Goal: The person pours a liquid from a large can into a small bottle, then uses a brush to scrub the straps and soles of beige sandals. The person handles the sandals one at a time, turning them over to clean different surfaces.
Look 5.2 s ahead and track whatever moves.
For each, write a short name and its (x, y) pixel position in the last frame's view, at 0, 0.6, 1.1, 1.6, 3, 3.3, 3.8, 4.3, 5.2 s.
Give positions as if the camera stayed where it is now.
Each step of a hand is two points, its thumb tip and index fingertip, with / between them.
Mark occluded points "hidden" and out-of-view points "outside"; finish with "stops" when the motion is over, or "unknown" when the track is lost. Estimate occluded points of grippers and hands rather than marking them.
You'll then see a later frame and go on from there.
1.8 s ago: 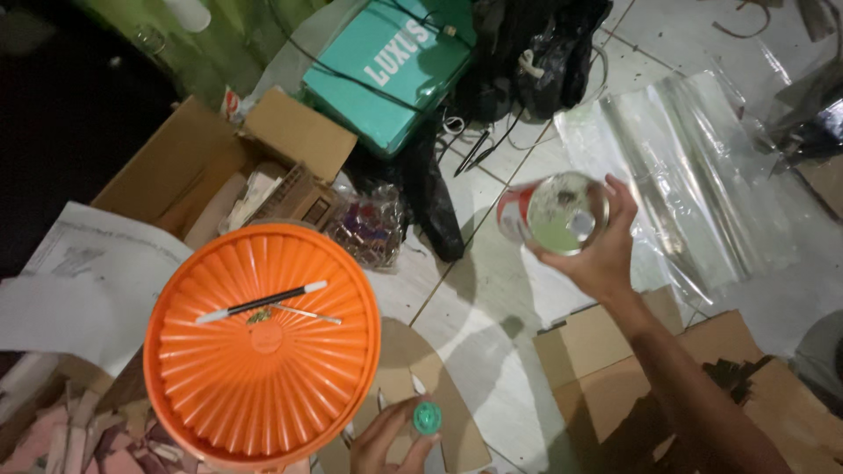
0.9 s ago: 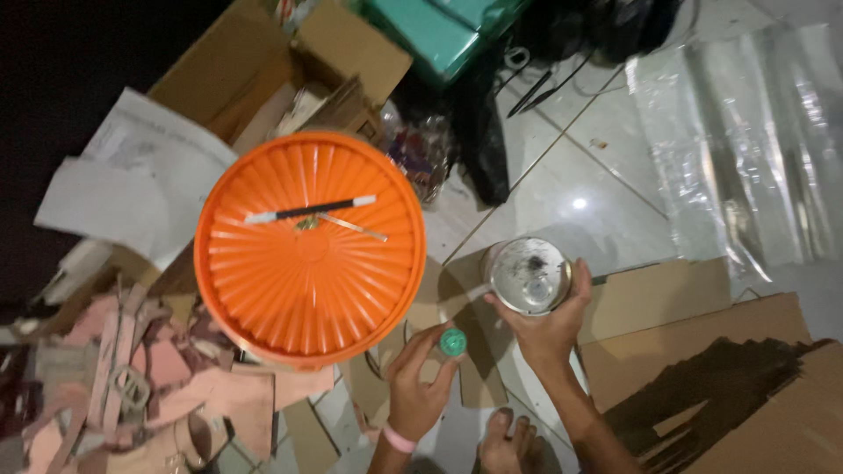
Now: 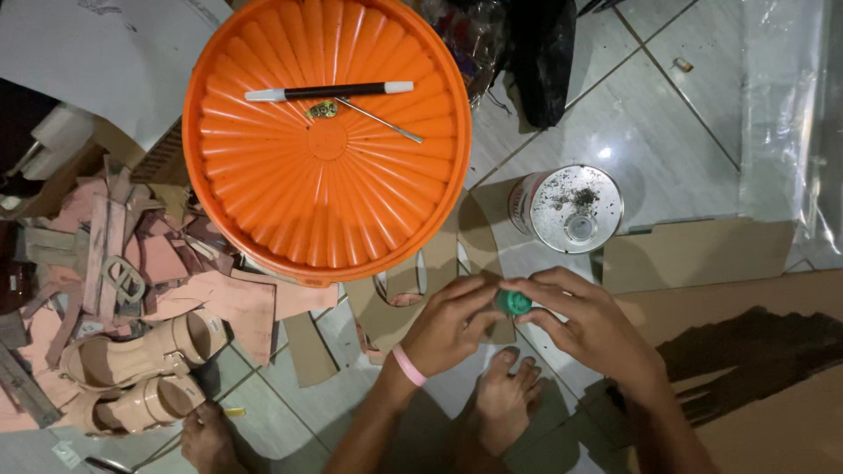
large red metal can: (566, 208) (566, 208) (566, 208) (566, 208) (566, 208) (558, 207) (576, 249) (589, 257) (607, 281)
small clear bottle: (501, 304) (516, 315) (517, 322) (500, 324) (509, 300) (517, 300) (512, 312) (514, 301) (448, 274)
green bottle cap: (514, 302) (539, 305) (542, 307) (524, 314) (600, 344) stops
left hand: (498, 316)/(505, 288) (518, 327)/(528, 305) (505, 333)/(529, 297) (500, 340)/(521, 313) (515, 317)/(529, 277) (532, 316)/(522, 281) (548, 312)/(531, 296) (542, 303)/(525, 281) (477, 270)/(464, 253)
right hand: (524, 325)/(509, 278) (557, 342)/(532, 298) (555, 353)/(548, 304) (571, 361)/(519, 339) (571, 264)/(615, 148) (538, 251)/(573, 181) (543, 287)/(624, 210) (552, 295)/(637, 219) (572, 339)/(604, 279)

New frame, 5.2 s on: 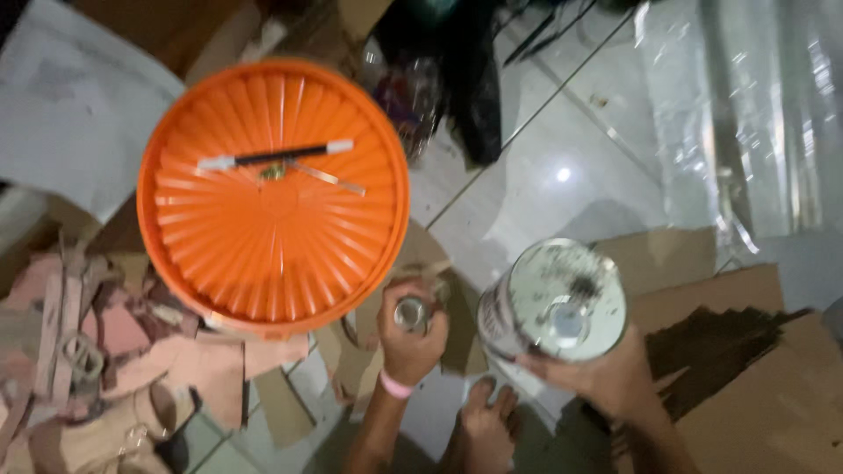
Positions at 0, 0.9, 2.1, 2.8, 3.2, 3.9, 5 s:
large red metal can: (553, 305) (541, 247) (579, 243) (596, 245) (602, 245) stops
small clear bottle: (410, 315) (452, 282) (502, 278) (507, 280) stops
left hand: (438, 308)/(422, 294) (471, 292)/(458, 259) (518, 286)/(501, 256) (526, 290)/(507, 257) stops
right hand: (528, 365)/(552, 304) (505, 286)/(557, 226) (548, 272)/(621, 213) (562, 264)/(624, 223) (573, 261)/(622, 232) (562, 269)/(623, 242) (567, 266)/(622, 244)

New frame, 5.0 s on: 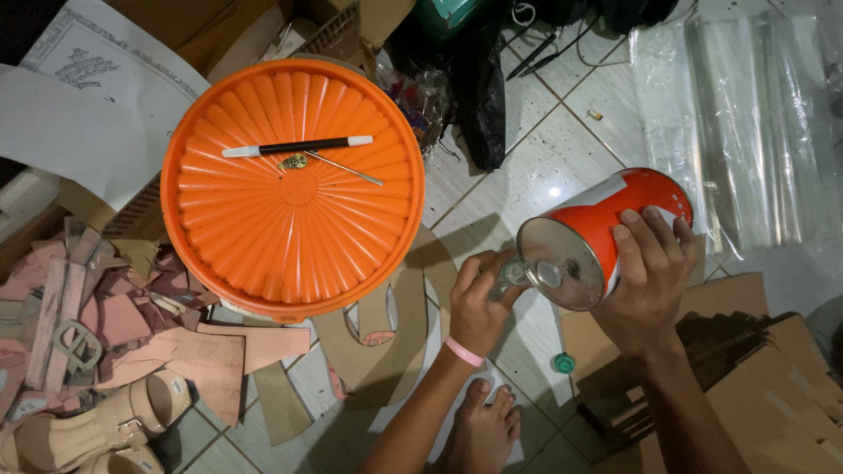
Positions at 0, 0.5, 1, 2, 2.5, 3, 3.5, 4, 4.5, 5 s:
right hand: (566, 257)/(620, 232) (574, 255)/(620, 235) (573, 258)/(621, 236) (588, 262)/(623, 238) stops

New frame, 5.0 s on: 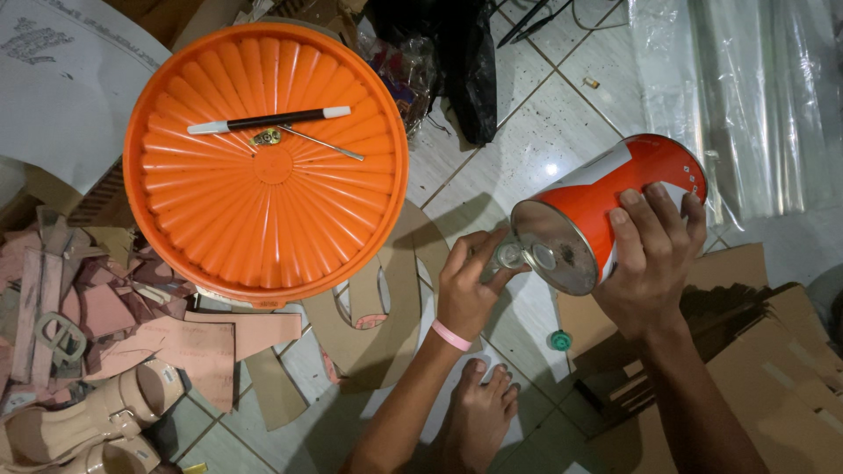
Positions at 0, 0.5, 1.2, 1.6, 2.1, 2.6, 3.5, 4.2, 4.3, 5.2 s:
large red metal can: (606, 213) (608, 215) (609, 214) (610, 215) (609, 215) (610, 216) (612, 217) (594, 224) (584, 228) (574, 124)
small clear bottle: (503, 259) (504, 260) (505, 261) (506, 262) (505, 263) (504, 263) (506, 263) (507, 263) (507, 264) (477, 274)
left hand: (523, 269)/(504, 228) (523, 269)/(504, 228) (521, 270)/(505, 229) (526, 271)/(506, 229) (524, 272)/(505, 228) (524, 272)/(505, 229) (525, 273)/(506, 229) (517, 274)/(504, 232) (519, 275)/(502, 233) (513, 287)/(485, 232)
right hand: (580, 234)/(616, 214) (581, 235)/(616, 214) (586, 236)/(617, 218) (582, 237)/(617, 218) (584, 238)/(617, 218) (593, 235)/(616, 218) (589, 233)/(615, 220) (562, 240)/(624, 204) (545, 247)/(615, 197) (524, 150)/(603, 113)

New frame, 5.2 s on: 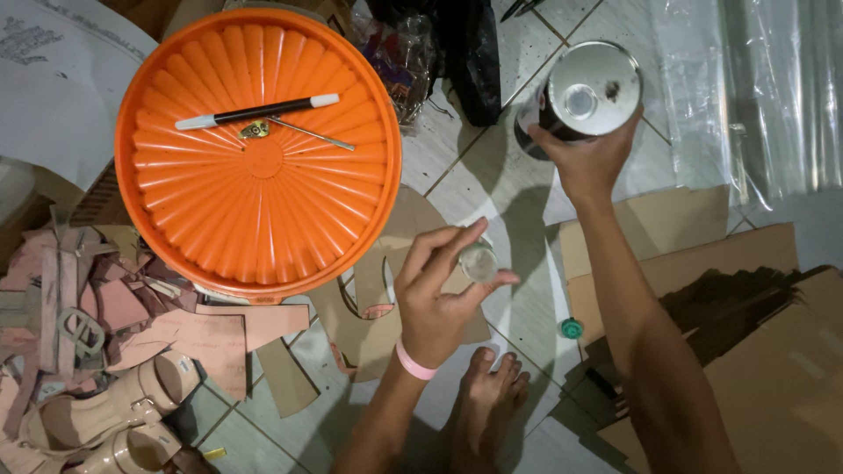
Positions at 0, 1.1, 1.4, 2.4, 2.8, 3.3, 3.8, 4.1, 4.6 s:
large red metal can: (582, 99) (584, 63) stops
small clear bottle: (476, 263) (498, 267) (516, 280) (505, 277) (506, 280) (503, 276) (502, 302) hidden hidden
green bottle cap: (572, 328) (567, 324) (560, 307) (512, 281) (513, 283) (508, 278) (500, 311) hidden hidden
left hand: (514, 277)/(482, 220) (525, 283)/(508, 233) (514, 291)/(520, 245) (508, 292)/(510, 245) (508, 294)/(511, 245) (504, 296)/(505, 243) (510, 320)/(504, 273) (460, 351)/(470, 345) (175, 459)/(165, 455)
right hand: (530, 129)/(616, 85) (559, 341)/(565, 313) (560, 327)/(574, 290) (527, 326)/(534, 251) (538, 317)/(546, 247) (528, 321)/(542, 269) (548, 329)/(538, 268) (473, 320)/(475, 276) (282, 369)/(294, 345)

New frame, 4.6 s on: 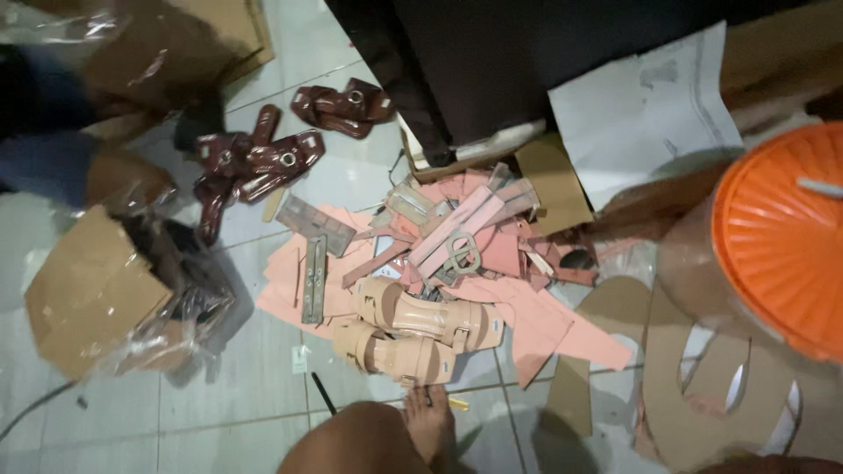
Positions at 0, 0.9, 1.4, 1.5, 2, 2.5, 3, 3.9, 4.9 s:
left hand: (439, 393)/(431, 383) outside outside outside outside outside outside outside outside
right hand: (641, 394)/(661, 381) outside outside outside outside outside outside outside outside

